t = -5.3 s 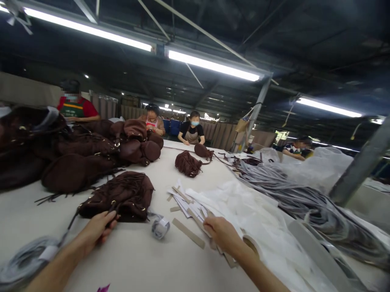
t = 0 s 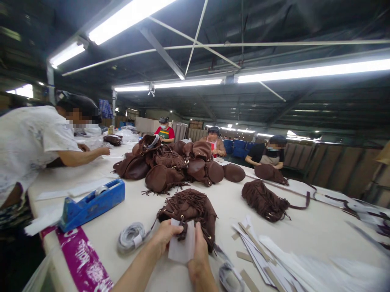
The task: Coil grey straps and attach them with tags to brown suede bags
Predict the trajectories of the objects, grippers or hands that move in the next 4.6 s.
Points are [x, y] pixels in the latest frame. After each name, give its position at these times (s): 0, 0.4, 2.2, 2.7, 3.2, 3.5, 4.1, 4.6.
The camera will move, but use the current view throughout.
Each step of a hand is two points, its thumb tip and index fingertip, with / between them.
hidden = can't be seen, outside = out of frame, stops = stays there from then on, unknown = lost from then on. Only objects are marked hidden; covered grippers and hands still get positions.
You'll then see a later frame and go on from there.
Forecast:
small white wrapping paper: [182, 242] [179, 243] hidden hidden [174, 243] [174, 241] [171, 242] [174, 234]

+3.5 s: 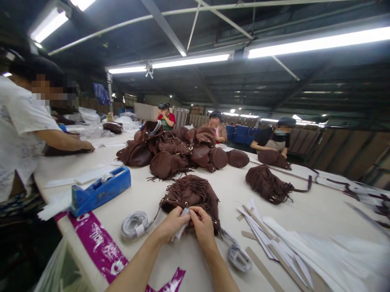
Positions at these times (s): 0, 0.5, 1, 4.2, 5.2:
small white wrapping paper: [182, 224] [179, 226] [182, 218] [188, 220] [188, 219]
left hand: [193, 216]/[189, 216] [191, 212]/[188, 216] [191, 213]/[188, 214] [190, 224]/[190, 225] [189, 214]/[189, 221]
right hand: [190, 211]/[188, 210] [185, 223]/[186, 206] [189, 213]/[188, 204] unknown

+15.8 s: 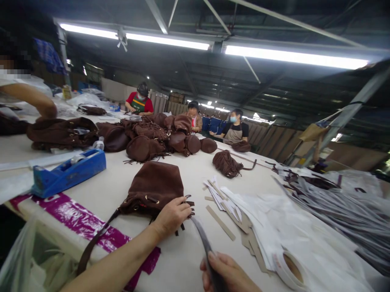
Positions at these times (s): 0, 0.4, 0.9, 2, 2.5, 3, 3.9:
long grey strap: hidden [201, 251] [203, 248] [193, 225] [200, 249] [200, 254] [205, 282]
left hand: [191, 215]/[189, 216] [190, 217]/[188, 219] [190, 213]/[187, 220] [187, 216]/[187, 224] [184, 222]/[185, 219] [184, 215]/[185, 218] [188, 211]/[189, 215]

